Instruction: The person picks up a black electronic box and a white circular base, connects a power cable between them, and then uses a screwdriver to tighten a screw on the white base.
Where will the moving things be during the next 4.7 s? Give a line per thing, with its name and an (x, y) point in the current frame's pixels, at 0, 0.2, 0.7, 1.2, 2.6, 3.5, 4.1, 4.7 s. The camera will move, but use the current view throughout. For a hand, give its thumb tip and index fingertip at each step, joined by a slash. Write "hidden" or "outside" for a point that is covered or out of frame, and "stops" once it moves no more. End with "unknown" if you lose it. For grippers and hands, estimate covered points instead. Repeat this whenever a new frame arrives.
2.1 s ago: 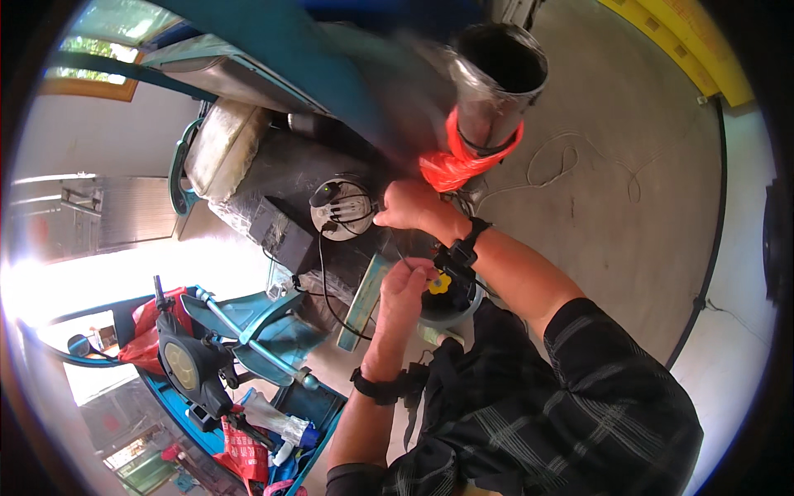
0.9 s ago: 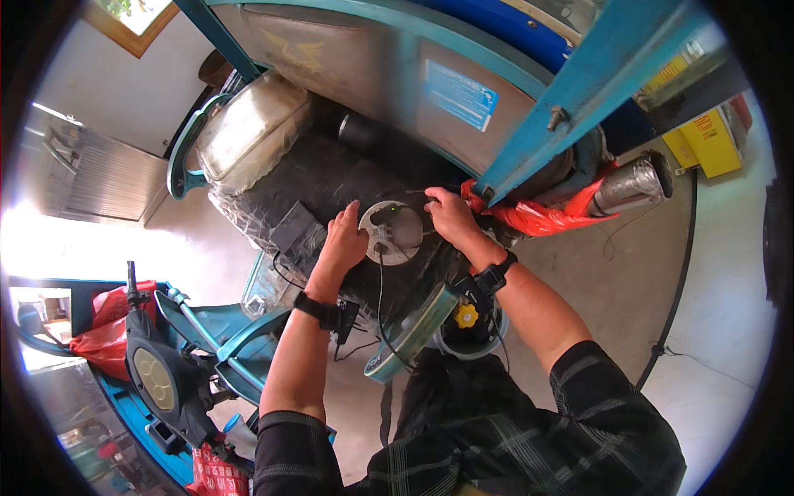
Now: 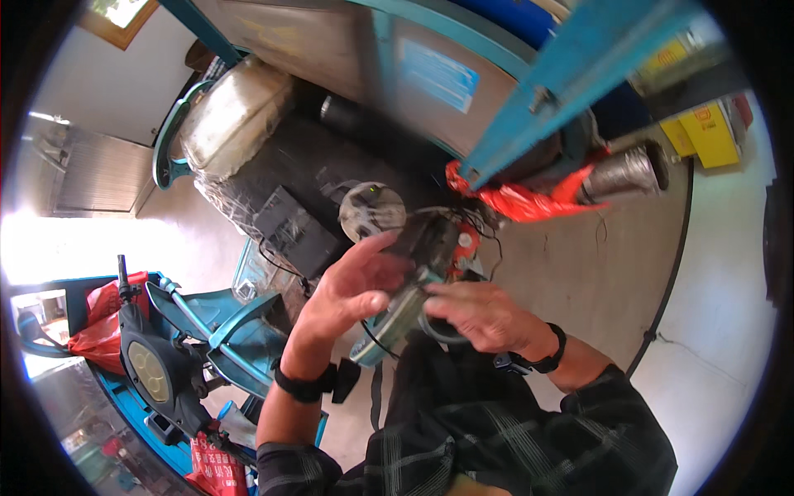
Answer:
black multi-head charging cable: (382, 346) (385, 344) (414, 346) (369, 382) (389, 377) (448, 316) (451, 318) (417, 353)
white and blue megaphone: (250, 430) (250, 430) (250, 430) (250, 430) (250, 430) (253, 425) (234, 456) (231, 492)
left hand: (383, 291)/(390, 232) (382, 330)/(400, 305) (355, 447)/(370, 427) (265, 495)/(266, 481) (351, 428)/(355, 421) (382, 416)/(369, 394) (373, 416)/(365, 393) (372, 402)/(374, 397)
right hand: (446, 308)/(427, 292) (450, 359)/(431, 347) (507, 280)/(502, 275) (472, 338)/(465, 336) (310, 469)/(296, 454) (271, 452)/(265, 447) (266, 479)/(242, 474) outside

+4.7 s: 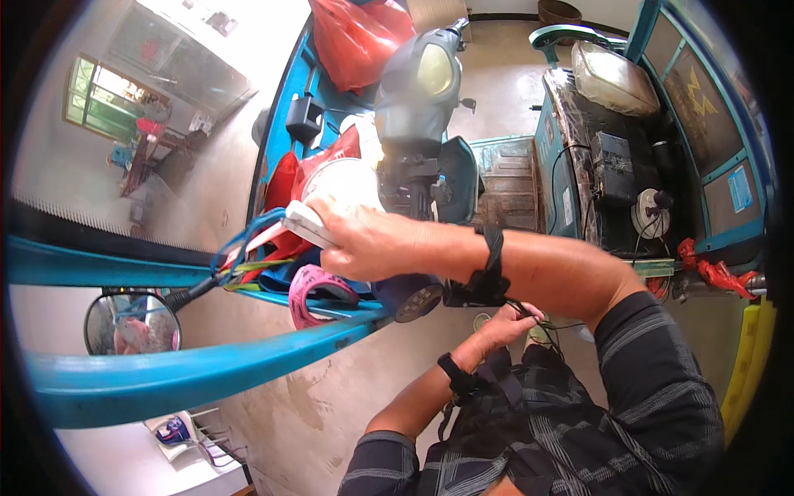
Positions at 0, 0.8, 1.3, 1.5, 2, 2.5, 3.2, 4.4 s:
black multi-head charging cable: (555, 327) (556, 316) (569, 312) (577, 311) (561, 333) (563, 343) (594, 312) (588, 311)
white and blue megaphone: (360, 217) (357, 257) (384, 257) (391, 254) (401, 263) (394, 253) (405, 267) (405, 267)
left hand: (535, 314)/(539, 313) (535, 309)/(540, 307) (536, 295)/(541, 296) (538, 294)/(543, 294) (526, 300)/(522, 277) (525, 284)/(522, 276) (527, 316)/(527, 315) (517, 326)/(518, 324)
right hand: (326, 247)/(315, 212) (370, 289)/(345, 283) (406, 293)/(386, 286) (406, 294)/(388, 286) (403, 303)/(373, 285) (417, 294)/(383, 265) (507, 303)/(505, 290) (499, 311)/(495, 303)

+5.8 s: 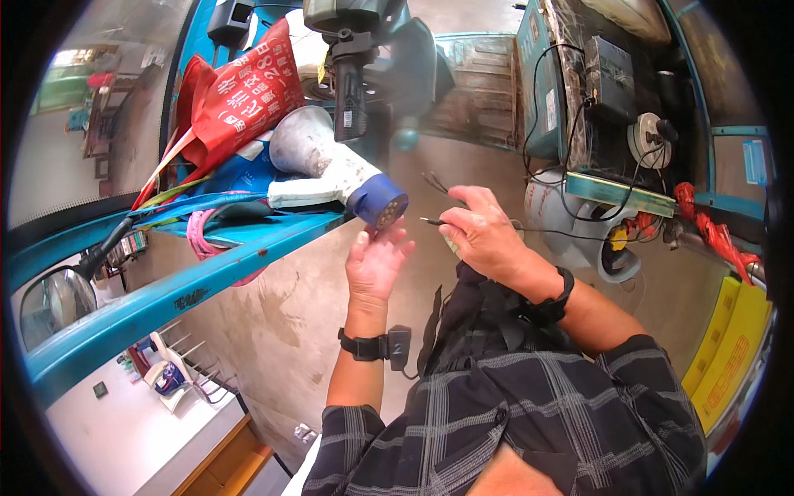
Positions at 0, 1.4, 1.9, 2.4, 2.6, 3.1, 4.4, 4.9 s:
black multi-head charging cable: (546, 231) (526, 222) (554, 232) (476, 250) (487, 268) (504, 267) (496, 128) (604, 174)
white and blue megaphone: (337, 169) (354, 162) (349, 166) (358, 180) (355, 186) (328, 191) (309, 108) (303, 104)
left hand: (370, 230)/(385, 213) (358, 184)/(396, 173) (365, 188)/(404, 176) (369, 206)/(410, 197) (369, 220)/(420, 210) (371, 250)/(420, 216) (270, 104)/(261, 96) (250, 93)/(252, 90)
right hand: (444, 220)/(446, 210) (397, 216)/(411, 220) (416, 172)/(428, 167) (384, 201)/(402, 184) (389, 218)/(393, 180) (379, 209)/(361, 165) (361, 62)/(361, 62) (398, 96)/(391, 78)

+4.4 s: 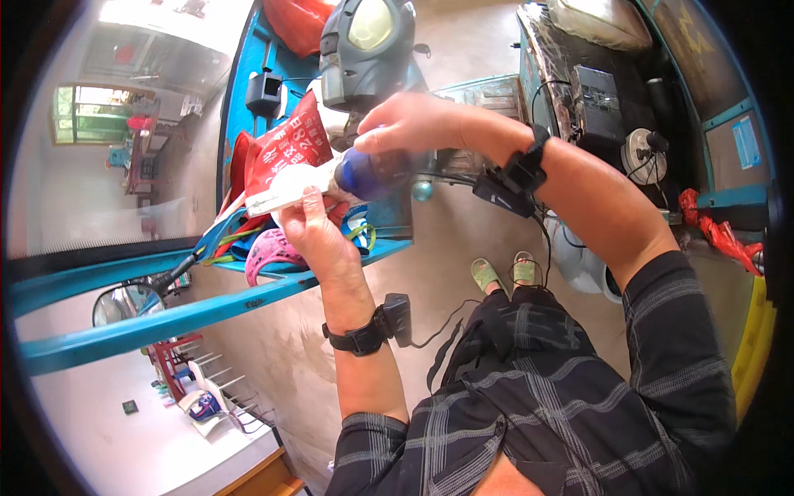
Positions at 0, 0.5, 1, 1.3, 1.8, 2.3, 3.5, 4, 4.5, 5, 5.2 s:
black multi-head charging cable: (471, 182) (561, 208) (566, 227) (575, 237) (573, 239) (574, 238) (588, 220) (568, 217) (548, 213) (543, 214) (539, 216)
white and blue megaphone: (333, 181) (330, 175) (327, 189) (331, 191) (333, 189) (334, 187) (319, 199) (320, 197) (326, 194) stops
left hand: (304, 180)/(297, 173) (289, 172)/(290, 167) (290, 213)/(301, 191) (287, 226)/(301, 204) (293, 231)/(308, 215) (287, 219)/(309, 195) (330, 301)/(345, 281) (213, 280)/(210, 268) (296, 234)/(297, 224) (320, 232)/(317, 222) (320, 234)/(313, 235)
right hand: (363, 148)/(367, 142) (390, 171)/(383, 159) (397, 193)/(396, 184) (397, 215)/(405, 202) (407, 234)/(412, 215) (405, 190)/(413, 168) (370, 184)/(338, 142) (375, 184)/(347, 135) (383, 178)/(383, 166) (377, 184)/(381, 177) (376, 186)/(388, 186)

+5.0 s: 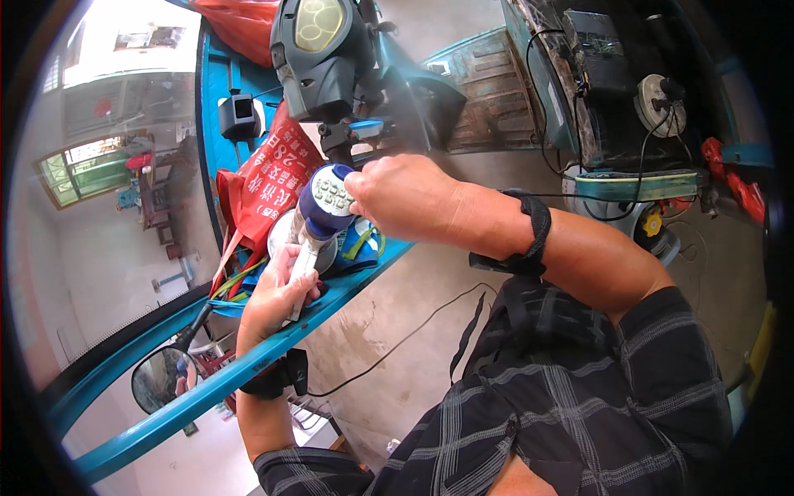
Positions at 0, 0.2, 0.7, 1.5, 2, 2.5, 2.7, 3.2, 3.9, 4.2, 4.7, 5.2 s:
black multi-head charging cable: (558, 195) (554, 196) (543, 186) (537, 210) (533, 211) (535, 214) (550, 217) (524, 219) (544, 216) stops
left hand: (314, 265)/(312, 249) (316, 264)/(312, 262) (316, 263)/(313, 264) (331, 277)/(313, 261) (331, 282)/(312, 262) (330, 283)/(311, 263) (333, 275)/(320, 263) (309, 262)/(320, 253) (301, 282)/(305, 255) (299, 276)/(308, 254) (303, 274)/(308, 254) (307, 264)/(313, 250)
right hand: (363, 201)/(366, 191) (362, 203)/(376, 199) (390, 177)/(385, 177) (390, 217)/(392, 209) (394, 226)/(395, 219) (390, 226)/(400, 215) (390, 227)/(402, 215) (398, 218)/(409, 207) (693, 133)/(691, 128) (671, 85)/(672, 79) (660, 83)/(660, 77) (660, 86)/(660, 82)

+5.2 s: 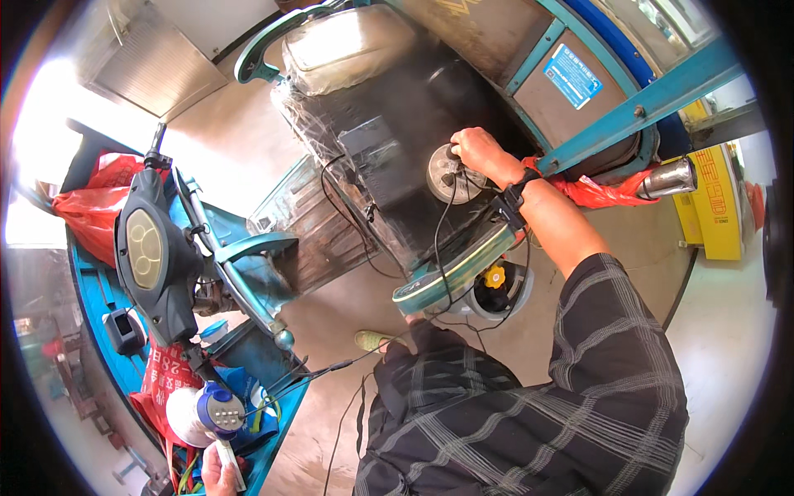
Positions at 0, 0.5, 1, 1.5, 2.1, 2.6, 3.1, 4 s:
round white power socket: (455, 174) (454, 174) (455, 173) (456, 173) (457, 172) (458, 172) (452, 175) (401, 275)
black multi-head charging cable: (375, 350) (375, 350) (375, 350) (375, 350) (375, 350) (375, 350) (375, 350) (375, 334)
white and blue megaphone: (205, 414) (206, 414) (204, 413) (205, 413) (206, 413) (211, 407) (208, 413) (214, 430)
right hand: (453, 149)/(453, 143) (462, 166)/(459, 162) (463, 163)/(460, 162) (485, 154)/(483, 150) (473, 158)/(470, 160) (474, 163)/(477, 161) (464, 156)/(462, 150) (255, 414)/(244, 410)

